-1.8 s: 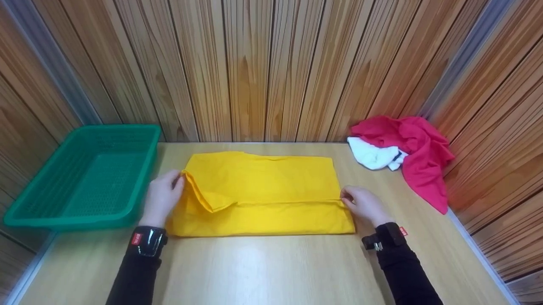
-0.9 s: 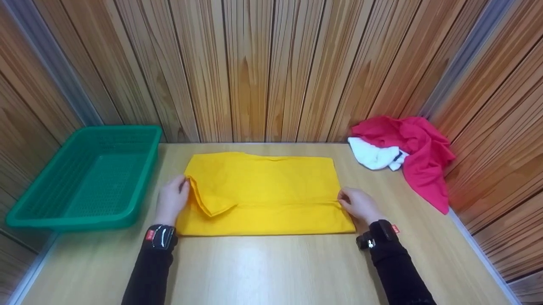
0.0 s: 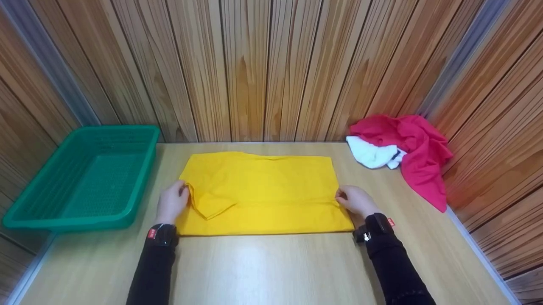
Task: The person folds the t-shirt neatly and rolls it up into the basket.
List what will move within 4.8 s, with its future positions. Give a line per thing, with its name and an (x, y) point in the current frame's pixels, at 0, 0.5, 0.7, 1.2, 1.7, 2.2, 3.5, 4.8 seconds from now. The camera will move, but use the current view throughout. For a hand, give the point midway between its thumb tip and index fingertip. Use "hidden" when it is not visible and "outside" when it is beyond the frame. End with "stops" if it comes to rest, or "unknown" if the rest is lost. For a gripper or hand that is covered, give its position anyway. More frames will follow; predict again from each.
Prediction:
left hand: (191, 188) (184, 189) (182, 190) (197, 205) (213, 221) (212, 203) (222, 192) (201, 213)
right hand: (341, 199) (343, 199) (341, 203) (343, 221) (343, 224) (343, 224) (343, 224) (336, 211)

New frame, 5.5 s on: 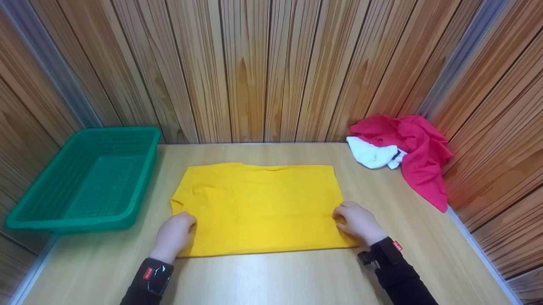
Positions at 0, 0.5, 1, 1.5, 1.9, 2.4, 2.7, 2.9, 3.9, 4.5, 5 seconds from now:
yellow t-shirt: (262, 208) (263, 215) (263, 220) stops
left hand: (198, 229) (197, 237) (195, 243) (195, 243) (194, 240) (201, 219) (204, 209) (207, 207) (209, 209) (210, 207) (204, 197)
right hand: (340, 221) (342, 227) (345, 230) (345, 231) (346, 231) (344, 216) (345, 199) (344, 189) (341, 175) stops

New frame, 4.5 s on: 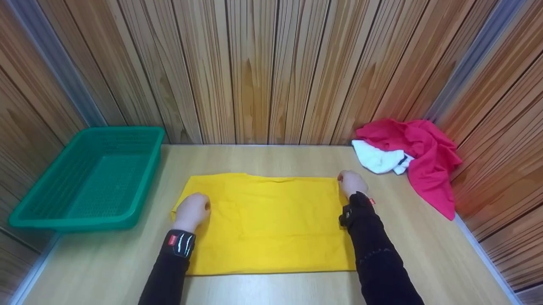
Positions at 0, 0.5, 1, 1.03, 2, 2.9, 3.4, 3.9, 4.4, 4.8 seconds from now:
yellow t-shirt: (267, 224) (267, 224) (267, 224) (267, 224) (268, 224) (268, 224) (268, 224) (268, 224) (267, 235) (267, 236)
left hand: (212, 209) (207, 199) (190, 183) (189, 183) (192, 185) (195, 186) (195, 185) (192, 189) (189, 228) (190, 226)
right hand: (345, 181) (343, 182) (344, 182) (344, 182) (343, 184) (343, 180) (344, 185) (348, 186) (355, 208) (355, 209)

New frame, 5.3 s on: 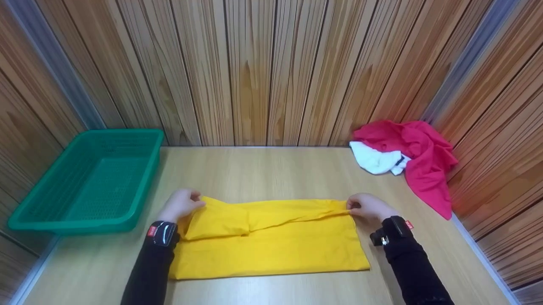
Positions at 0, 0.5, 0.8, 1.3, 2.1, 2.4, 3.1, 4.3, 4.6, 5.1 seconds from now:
yellow t-shirt: (266, 237) (267, 237) (267, 234) (267, 227) (266, 225) (267, 226) (267, 230) (266, 235) stops
left hand: (205, 200) (205, 196) (199, 176) (199, 155) (197, 162) (195, 172) (192, 191) (188, 216) (187, 223) (185, 232)
right hand: (353, 212) (354, 213) (355, 195) (352, 178) (350, 179) (350, 183) (348, 195) (352, 209) stops

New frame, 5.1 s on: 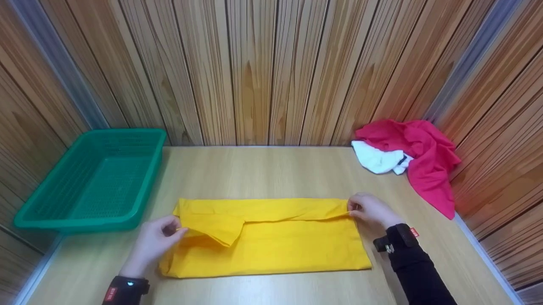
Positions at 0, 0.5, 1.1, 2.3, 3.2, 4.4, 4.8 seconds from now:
yellow t-shirt: (268, 236) (268, 238) (268, 238) (268, 238) (267, 220) (267, 190) (267, 190)
left hand: (187, 231) (189, 244) (188, 267) (212, 258) (221, 238) (226, 198) (227, 197)
right hand: (354, 213) (355, 220) (356, 224) (332, 227) (330, 218) (323, 195) (323, 195)

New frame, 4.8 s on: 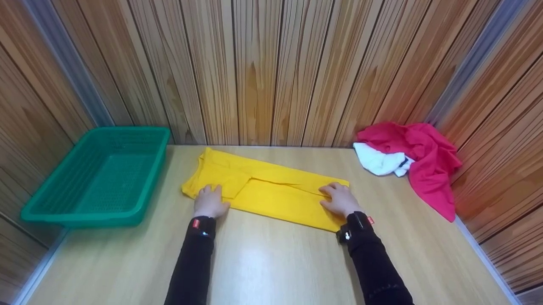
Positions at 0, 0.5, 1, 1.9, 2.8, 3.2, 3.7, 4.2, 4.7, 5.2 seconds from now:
left hand: (229, 195) (259, 213) (265, 212) (254, 204) (275, 229) (294, 248) (295, 250) (290, 238) (277, 223) (273, 216)
right hand: (324, 196) (324, 196) (324, 199) (319, 221) (309, 197) (302, 194) (301, 194) (301, 194) (305, 200) (304, 211)

